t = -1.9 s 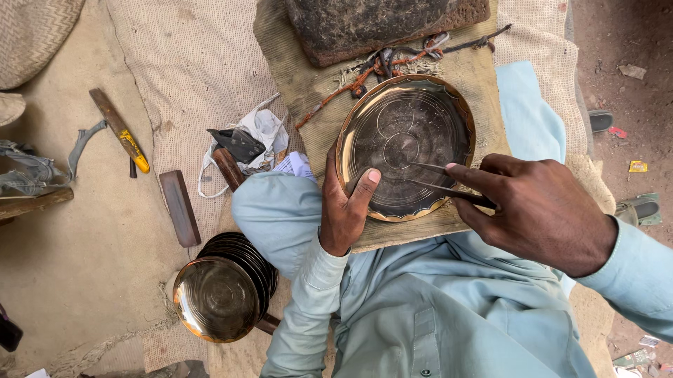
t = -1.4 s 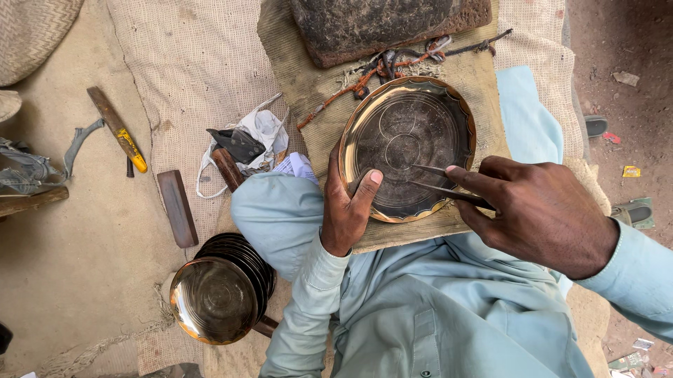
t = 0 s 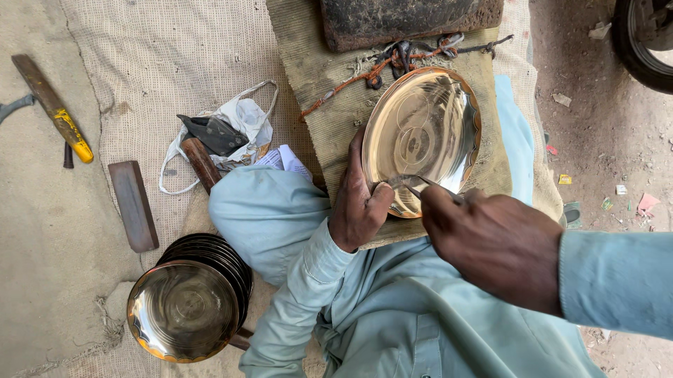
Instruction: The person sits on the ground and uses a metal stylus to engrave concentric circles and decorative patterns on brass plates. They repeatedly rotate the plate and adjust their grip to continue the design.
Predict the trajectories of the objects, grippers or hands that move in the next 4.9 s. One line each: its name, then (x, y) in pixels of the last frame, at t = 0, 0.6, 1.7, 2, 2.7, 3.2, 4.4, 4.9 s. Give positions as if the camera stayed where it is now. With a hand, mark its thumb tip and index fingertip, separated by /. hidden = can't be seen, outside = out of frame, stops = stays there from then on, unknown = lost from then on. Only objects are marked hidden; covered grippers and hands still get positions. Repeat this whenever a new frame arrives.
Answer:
engraved brass plate: (422, 142) (422, 145) (417, 141) (432, 145) (411, 148) stops
metal divider stylus: (429, 189) (455, 179) (494, 179) (506, 178) (472, 218) (464, 212) (472, 191) (452, 188)
left hand: (384, 187)/(371, 124) (381, 192)/(372, 125) (369, 160)/(367, 133) (388, 201)/(401, 176) (396, 213)/(393, 189) (397, 215)/(392, 193) (399, 213)/(394, 186) (398, 217)/(394, 185)
right hand: (467, 238)/(460, 214) (474, 202)/(458, 173) (437, 207)/(443, 203) (507, 204)/(498, 166) (479, 243)/(475, 202) (478, 239)/(464, 198) (480, 214)/(474, 175) (485, 215)/(461, 177)

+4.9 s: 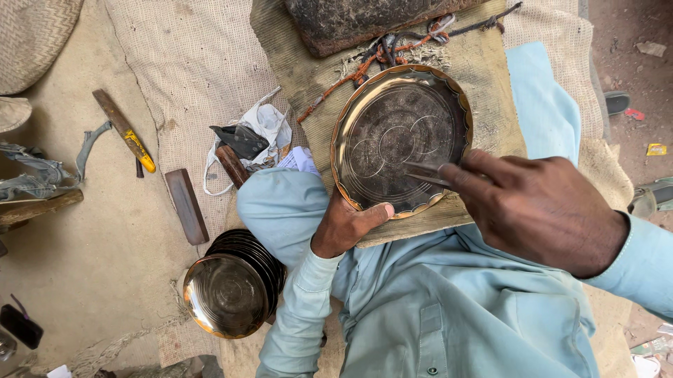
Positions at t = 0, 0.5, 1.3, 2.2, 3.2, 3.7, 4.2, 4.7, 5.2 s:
engraved brass plate: (402, 142) (405, 138) (410, 136) (415, 137) (378, 129) (377, 149) (382, 132) (410, 132) (411, 131)
metal divider stylus: (439, 180) (411, 173) (434, 186) (459, 164) (512, 138) (544, 122) (540, 162) (475, 202) (467, 199)
left hand: (390, 210)/(388, 178) (398, 207)/(393, 174) (403, 205)/(404, 177) (407, 208)/(404, 172) (391, 210)/(388, 188) (378, 96)/(383, 59) (341, 152)/(321, 138) (373, 157)/(351, 116) (375, 159)/(349, 116)
right hand: (475, 205)/(447, 168) (448, 195)/(430, 176) (482, 230)/(478, 206) (483, 185)/(470, 156) (411, 186)/(414, 173) (546, 149)/(543, 123) (540, 192)/(543, 153) (482, 230)/(482, 187) (478, 226)/(467, 183)

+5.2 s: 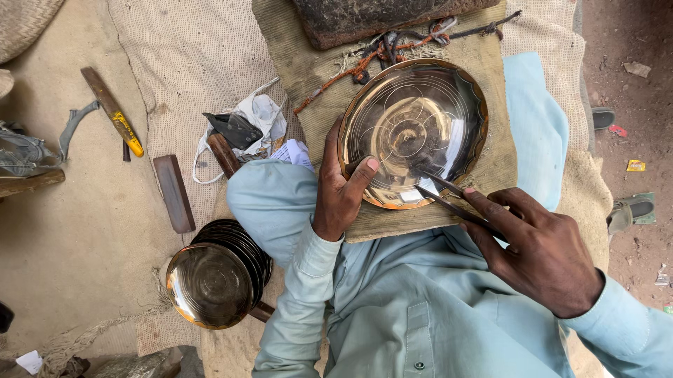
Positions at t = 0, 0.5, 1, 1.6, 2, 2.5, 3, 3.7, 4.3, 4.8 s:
engraved brass plate: (412, 134) (414, 134) (412, 130) (411, 130) (411, 132) (408, 130) (412, 128) (419, 121) (416, 123) (412, 125)
metal divider stylus: (463, 206) (445, 182) (440, 175) (459, 179) (457, 179) (444, 183) (420, 158) (455, 173) (466, 155) (449, 172)
left hand: (375, 160)/(351, 114) (378, 165)/(346, 115) (376, 166)/(347, 113) (378, 164)/(350, 112) (377, 167)/(351, 113) (376, 169)/(352, 109) (383, 171)/(357, 102) stops
right hand: (471, 232)/(464, 190) (479, 206)/(450, 166) (470, 191)/(452, 167) (467, 201)/(468, 168) (461, 200)/(461, 162) (486, 221)/(434, 180) (435, 167)/(435, 157) (507, 206)/(502, 190) (462, 181)/(464, 143) (456, 167)/(488, 196)

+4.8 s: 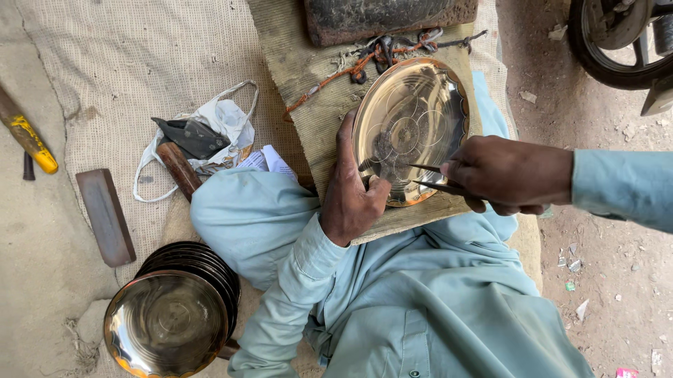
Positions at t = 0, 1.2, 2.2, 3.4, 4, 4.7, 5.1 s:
engraved brass plate: (411, 132) (189, 215) (208, 75) stops
engraved brass plate: (165, 323) (165, 323) (149, 338) (267, 202) (398, 159) (397, 149) (397, 150)
metal divider stylus: (436, 178) (453, 185) (443, 187) (491, 184) (459, 197) (453, 208) (444, 200)
left hand: (382, 175)/(354, 108) (192, 248)/(151, 224) (82, 363)/(77, 374) (244, 253)/(215, 220) (382, 200)/(370, 158) (379, 185)/(362, 151) (379, 187)/(361, 151)
right hand: (445, 172)/(473, 198) (470, 200)/(463, 181) (457, 208)/(450, 186) (498, 211)/(490, 178) (465, 217)/(465, 180) (462, 229)/(454, 194) (463, 219)/(446, 188)

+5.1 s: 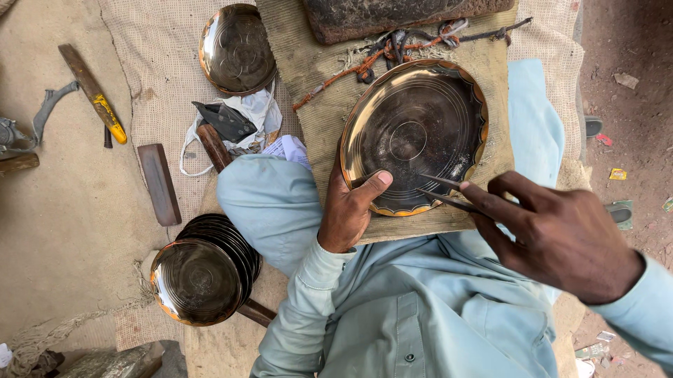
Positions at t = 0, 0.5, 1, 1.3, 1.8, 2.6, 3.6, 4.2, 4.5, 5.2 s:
engraved brass plate: (413, 138) (411, 137) (412, 138) (412, 138) (417, 137) (416, 138) (417, 137) (414, 139) (403, 140) (403, 127)
metal divider stylus: (457, 196) (463, 184) (467, 181) (466, 179) (435, 175) (449, 194) (455, 164) (452, 189) (428, 166) (528, 132)
left hand: (386, 175)/(376, 135) (385, 175)/(373, 130) (387, 176)/(376, 133) (387, 176)/(376, 132) (387, 188)/(378, 128) (386, 189)/(376, 120) (387, 191)/(376, 127) (385, 192)/(367, 123) (384, 192)/(381, 145) (376, 197)/(375, 132)
right hand: (475, 220)/(462, 184) (471, 202)/(458, 167) (471, 201)/(475, 167) (470, 203)/(471, 166) (473, 203)/(450, 175) (492, 234)/(496, 215) (475, 187)/(465, 151) (457, 177)/(487, 211) (464, 178)/(484, 175) (537, 157)/(538, 136)

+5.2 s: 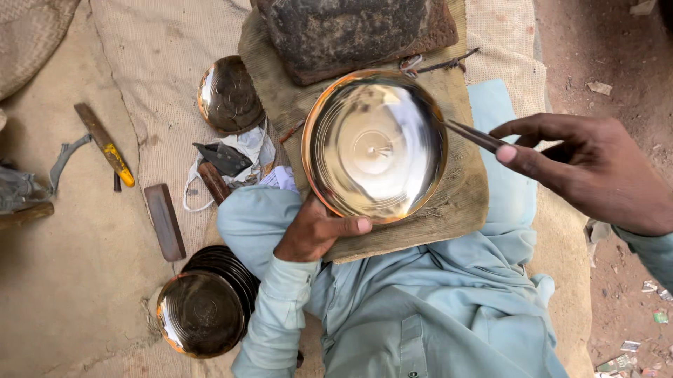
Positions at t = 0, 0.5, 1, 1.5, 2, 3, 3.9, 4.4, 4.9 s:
engraved brass plate: (374, 147) (384, 147) (391, 144) (389, 147) (389, 148) (384, 148) stops
metal divider stylus: (484, 141) (463, 190) (438, 201) (434, 203) (427, 197) (422, 196) (416, 186) (426, 184) (410, 180)
left hand: (357, 210)/(353, 155) (339, 149)/(347, 124) (349, 148)/(356, 130) (347, 147)/(356, 126) (349, 150)/(354, 126) (355, 168)/(337, 128) stops
right hand: (493, 161)/(495, 143) (462, 216)/(459, 178) (450, 222)/(440, 189) (447, 228)/(434, 193) (444, 222)/(430, 185) (441, 217)/(427, 186) (438, 203)/(418, 178) (428, 203)/(430, 174) (446, 209)/(405, 174)

